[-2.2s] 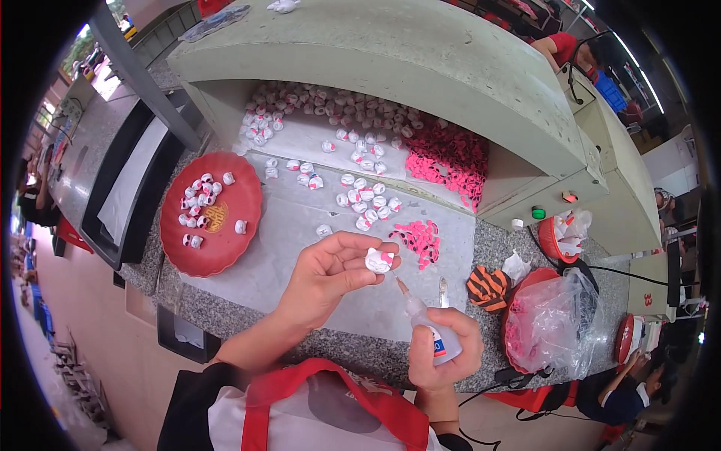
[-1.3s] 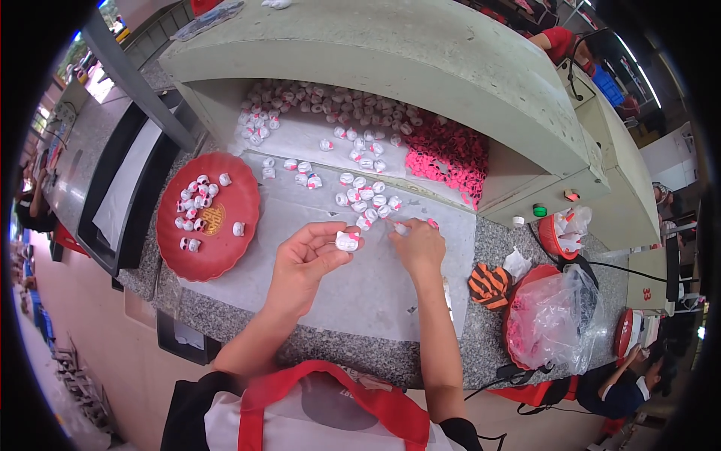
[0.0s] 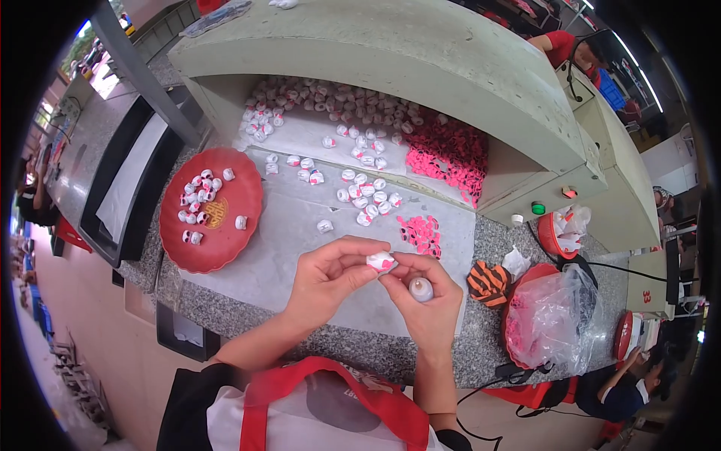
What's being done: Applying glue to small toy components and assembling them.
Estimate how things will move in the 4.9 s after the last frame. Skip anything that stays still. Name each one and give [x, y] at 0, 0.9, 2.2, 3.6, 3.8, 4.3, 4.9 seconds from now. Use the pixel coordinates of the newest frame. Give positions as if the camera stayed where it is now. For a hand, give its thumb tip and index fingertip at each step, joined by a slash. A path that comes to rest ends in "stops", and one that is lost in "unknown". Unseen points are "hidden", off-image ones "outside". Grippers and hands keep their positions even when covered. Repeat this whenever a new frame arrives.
clear glue bottle: [420, 290] [403, 278] [448, 293] [423, 308] [425, 311] [429, 315] [433, 248]
white cat figurine: [381, 263] [355, 268] hidden hidden hidden hidden hidden
white cat figurine: [304, 175] [304, 175] [380, 235] [370, 243] [372, 244] [370, 245] [361, 236]
left hand: [372, 273]/[381, 248] [348, 282]/[350, 251] [362, 225]/[383, 213] [366, 259]/[373, 226] [366, 262]/[372, 226] [364, 263]/[370, 227] [359, 253]/[363, 218]
right hand: [387, 274]/[398, 262] [367, 274]/[374, 258] [438, 295]/[450, 269] [409, 301]/[422, 286] [410, 305]/[429, 288] [414, 307]/[432, 291] [421, 243]/[425, 237]

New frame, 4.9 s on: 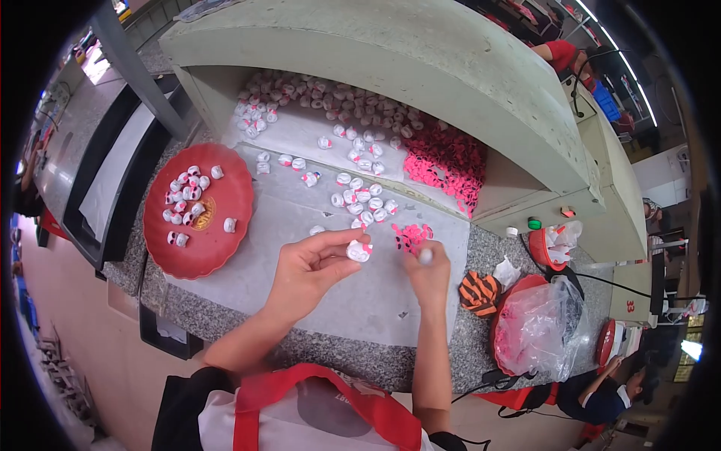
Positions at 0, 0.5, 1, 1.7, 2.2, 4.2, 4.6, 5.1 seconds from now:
clear glue bottle: [426, 257] [440, 281] [432, 308] [422, 312] [420, 305] [399, 288] [453, 313] [447, 336]
white cat figurine: [359, 250] [369, 262] [375, 281] [384, 287] [384, 284] hidden hidden hidden
white cat figurine with blue body: [310, 178] [310, 178] [310, 178] [310, 178] [310, 178] [307, 166] [391, 260] [398, 262]
small pink toy glasses: hidden [420, 262] [381, 284] [385, 287] [387, 281] hidden hidden hidden
left hand: [355, 267]/[361, 231] [363, 273]/[368, 239] [371, 288]/[380, 256] [370, 289]/[380, 275] [371, 288]/[385, 267] [293, 171]/[296, 157] [378, 272]/[381, 237] [389, 273]/[394, 239]
right hand: [414, 252]/[419, 245] [425, 273]/[424, 254] [392, 290]/[402, 284] [381, 292]/[396, 275] [384, 290]/[394, 279] [379, 286]/[400, 268] [436, 313]/[451, 295] [436, 336]/[452, 314]

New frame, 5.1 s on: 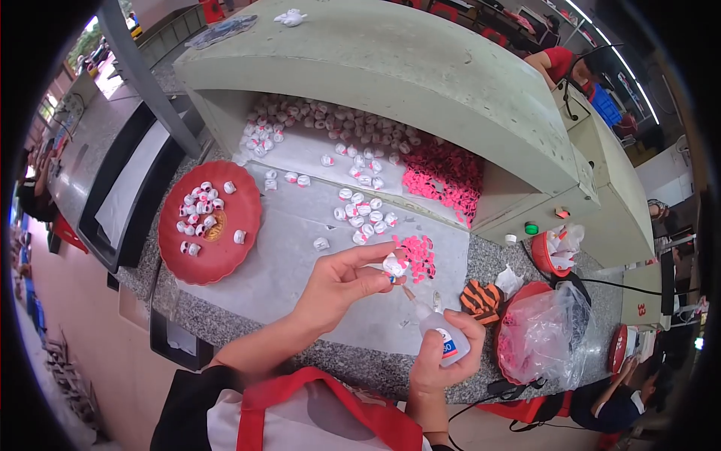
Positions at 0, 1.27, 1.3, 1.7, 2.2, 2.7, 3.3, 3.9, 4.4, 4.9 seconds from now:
clear glue bottle: [443, 336] [428, 335] [427, 336] [431, 336] [431, 336] [438, 306] [437, 279] [422, 301] [418, 297] [417, 304]
white cat figurine with blue body: [394, 266] [383, 269] [383, 269] [384, 271] [384, 272] [363, 254] [367, 260] [380, 272] stops
small pink toy glasses: hidden hidden hidden hidden hidden hidden [418, 263] [385, 279] [382, 278] [387, 276]
left hand: [386, 276]/[391, 245] [374, 291]/[381, 251] [374, 291]/[381, 251] [371, 290]/[380, 251] [371, 292]/[378, 254] [355, 277]/[359, 242] [361, 279]/[366, 246] [373, 291]/[382, 260] [373, 285]/[383, 268] [376, 285]/[382, 267]
right hand: [432, 336]/[447, 315] [413, 329]/[429, 316] [413, 330]/[428, 317] [416, 329]/[432, 316] [414, 327]/[430, 315] [431, 310]/[433, 301] [418, 273]/[424, 269] [391, 286]/[401, 279] [388, 288]/[395, 275] [390, 286]/[401, 284]

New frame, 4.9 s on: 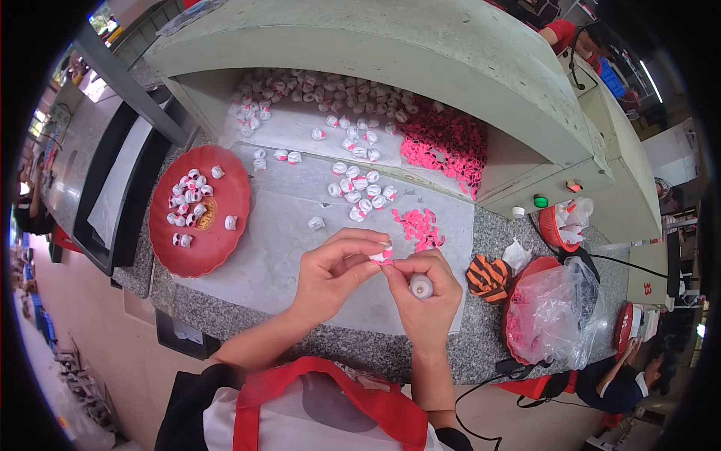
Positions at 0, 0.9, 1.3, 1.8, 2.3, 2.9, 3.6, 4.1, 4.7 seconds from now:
clear glue bottle: [420, 286] [418, 279] [417, 279] [409, 279] [396, 277] [494, 297] [498, 282] [410, 291] [416, 288]
white cat figurine with blue body: [381, 255] [378, 258] [373, 254] [366, 265] [356, 259] [407, 277] [358, 264] [368, 274] hidden
orange and black striped cloth: [489, 277] [489, 277] [489, 277] [489, 277] [489, 277] [473, 274] [483, 259] [480, 266] [480, 266]
small pink toy glasses: [386, 257] [384, 259] [376, 252] [370, 259] [362, 253] [412, 271] [363, 258] [373, 268] hidden
left hand: [375, 267]/[380, 248] [370, 268]/[378, 245] [365, 254]/[373, 234] [357, 275]/[360, 250] [349, 275]/[353, 248] [403, 296]/[404, 268] [353, 280]/[349, 249] [363, 289]/[362, 257] [267, 156]/[265, 150]
right hand: [390, 268]/[402, 266] [383, 270]/[392, 255] [382, 271]/[388, 253] [367, 278]/[378, 259] [365, 269]/[386, 246] [477, 278]/[478, 274] [488, 270]/[497, 260] [377, 284]/[376, 267] [390, 277]/[398, 265]

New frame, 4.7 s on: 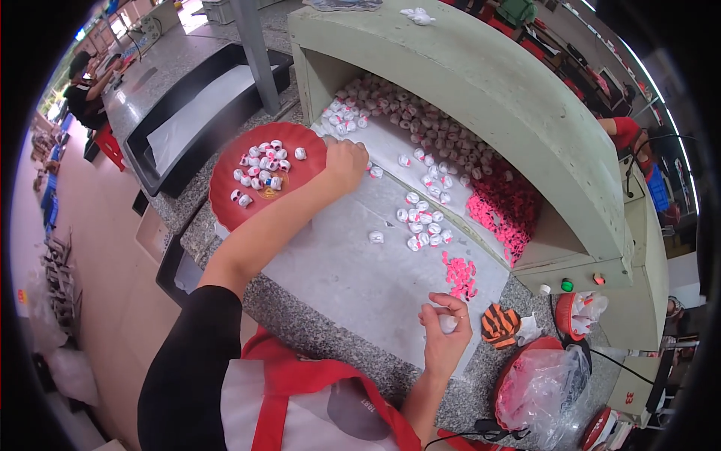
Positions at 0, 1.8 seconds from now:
clear glue bottle: [446, 324] [458, 362]
left hand: [352, 160]/[351, 153] [423, 300]/[435, 274]
right hand: [427, 306]/[438, 299] [444, 352]/[468, 342]

